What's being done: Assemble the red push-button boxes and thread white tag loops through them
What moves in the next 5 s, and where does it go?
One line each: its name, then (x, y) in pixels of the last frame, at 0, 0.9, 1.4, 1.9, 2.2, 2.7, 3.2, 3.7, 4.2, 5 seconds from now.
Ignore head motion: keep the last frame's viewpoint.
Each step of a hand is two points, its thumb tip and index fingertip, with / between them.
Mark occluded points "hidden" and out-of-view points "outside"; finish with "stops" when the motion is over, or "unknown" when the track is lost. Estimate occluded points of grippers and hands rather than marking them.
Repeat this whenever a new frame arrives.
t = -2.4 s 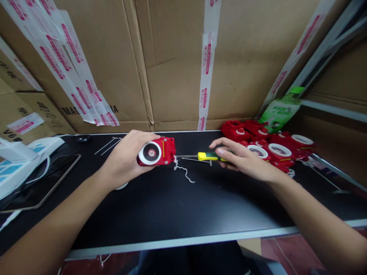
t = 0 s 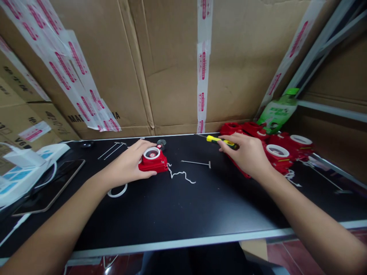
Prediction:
red push-button box with white ring: (153, 160) (138, 165) stops
yellow and green screwdriver: (216, 140) (204, 153) stops
white string: (181, 173) (182, 164) (183, 158) (176, 152) (175, 152) (179, 153) (182, 155) (183, 154) (180, 156) (181, 156)
left hand: (156, 170)/(157, 147) (181, 177)/(180, 182) (178, 162)/(177, 165) (178, 157)/(175, 158) (176, 149)/(174, 160) (181, 153)/(180, 155) (183, 156)/(180, 160) (182, 156)/(181, 158) (181, 157)/(178, 162) (182, 157)/(180, 162)
right hand: (219, 141)/(218, 138) (186, 166)/(187, 169) (191, 165)/(191, 165) (184, 156)/(187, 154) (183, 158)/(187, 155) (185, 157)/(187, 154) (183, 160)/(185, 157) (184, 159)/(186, 157) (184, 160)/(184, 158) (183, 162)/(185, 160)

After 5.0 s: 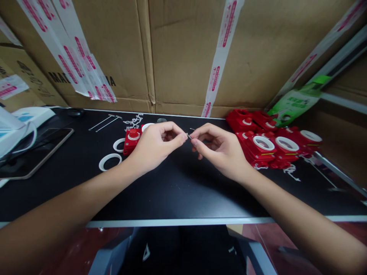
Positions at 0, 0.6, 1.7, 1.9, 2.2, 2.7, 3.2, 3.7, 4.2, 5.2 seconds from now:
thin T-shaped metal rod: (196, 147) hidden (188, 158) (193, 157) (200, 160) stops
white string: (188, 135) (187, 140) (184, 141) (191, 137) (194, 142) (188, 143) (188, 154) (187, 158) (195, 142) (194, 141)
left hand: (189, 136)/(186, 142) (186, 139)/(183, 144) (178, 120)/(178, 127) (185, 132)/(186, 136) (194, 153)/(196, 148) (190, 139)/(194, 141) (191, 151)/(190, 158) (194, 154)/(191, 156) (189, 145)/(190, 149) (184, 153)/(185, 153)
right hand: (190, 142)/(191, 140) (196, 144)/(190, 144) (190, 158)/(188, 157) (187, 150)/(188, 153) (202, 129)/(198, 133) (188, 147)/(189, 152) (190, 147)/(189, 147) (195, 145)/(197, 149) (198, 143)/(203, 136) (203, 132)/(202, 131)

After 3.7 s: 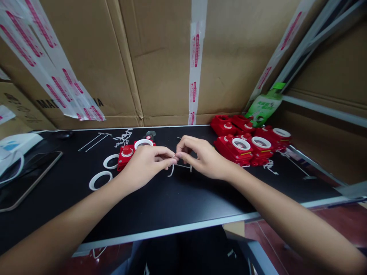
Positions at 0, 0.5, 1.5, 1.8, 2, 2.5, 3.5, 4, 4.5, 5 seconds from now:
white string: (173, 167) (177, 152) (178, 151) (178, 156) (175, 157) (179, 153) (176, 156) (176, 159) stops
left hand: (178, 162)/(177, 165) (173, 155)/(175, 158) (171, 163)/(172, 162) (172, 161)/(175, 164) (172, 157)/(175, 159) (174, 160)/(173, 163) stops
right hand: (178, 155)/(180, 158) (179, 153)/(184, 146) (184, 142)/(183, 141) (182, 148)/(181, 147) (179, 158)/(180, 158) (183, 140)/(190, 140) (181, 162)/(184, 161) (180, 159)/(189, 162) (181, 161)/(188, 171) (175, 160)/(183, 155)

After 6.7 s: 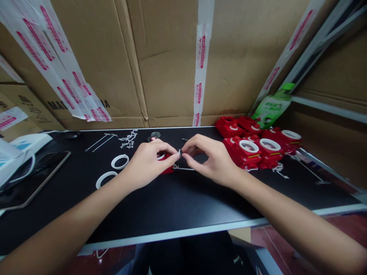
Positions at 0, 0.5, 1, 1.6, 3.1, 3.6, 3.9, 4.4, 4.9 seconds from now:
left hand: (179, 155)/(178, 160) (180, 157)/(179, 160) (178, 162)/(177, 164) (179, 157)/(180, 153) (172, 158)/(177, 161) (170, 159)/(174, 162) (170, 160)/(173, 161) (169, 161)/(173, 162) (169, 160)/(172, 159)
right hand: (185, 156)/(183, 154) (183, 157)/(179, 158) (182, 165)/(182, 165) (181, 162)/(186, 164) (177, 165)/(185, 167) (177, 170)/(175, 159) (174, 167)/(174, 162) (176, 166)/(177, 167) (177, 161)/(179, 163)

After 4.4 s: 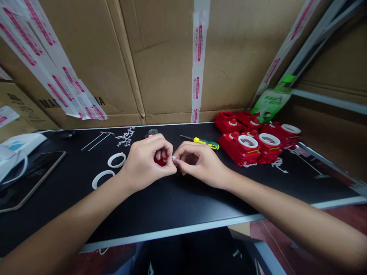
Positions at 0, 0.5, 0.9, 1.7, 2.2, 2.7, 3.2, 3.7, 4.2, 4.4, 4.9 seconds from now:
red push-button box with white ring: (159, 159) (159, 159) (159, 159) (159, 159) (155, 157) (157, 159) (171, 171) (208, 177) (234, 131) (214, 139) (209, 142)
yellow and green screwdriver: (200, 141) (200, 141) (200, 141) (200, 141) (200, 141) (200, 141) (200, 141) (200, 141) (199, 143) (186, 152) (176, 151)
thin T-shaped metal rod: (185, 167) (185, 167) (185, 167) (184, 167) (184, 166) (183, 147) (190, 175) hidden hidden hidden hidden
white string: (174, 158) (173, 155) (175, 155) (173, 157) (172, 160) (175, 162) (189, 191) hidden hidden hidden hidden
left hand: (166, 158)/(169, 159) (166, 157)/(169, 156) (169, 153)/(173, 154) (165, 153)/(165, 158) (161, 170)/(163, 144) (162, 170)/(163, 139) (161, 174)/(180, 156) (184, 178)/(194, 156) (205, 147)/(204, 143) (193, 153)/(186, 151) (180, 162)/(180, 157)
right hand: (174, 163)/(175, 164) (174, 159)/(176, 161) (174, 159)/(177, 160) (178, 162)/(182, 165) (182, 167)/(184, 161) (196, 144)/(191, 145) (185, 155)/(181, 156) (216, 195)/(214, 163) (226, 134)/(247, 118) (205, 139)/(223, 129) (206, 138)/(217, 134)

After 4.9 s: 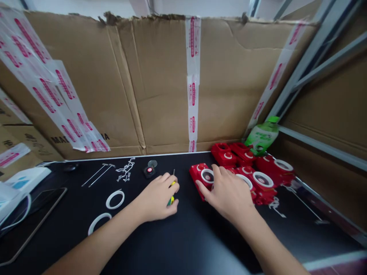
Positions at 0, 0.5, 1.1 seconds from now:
right hand: (202, 180)/(212, 174) (201, 183)/(198, 173) (224, 148)/(231, 149)

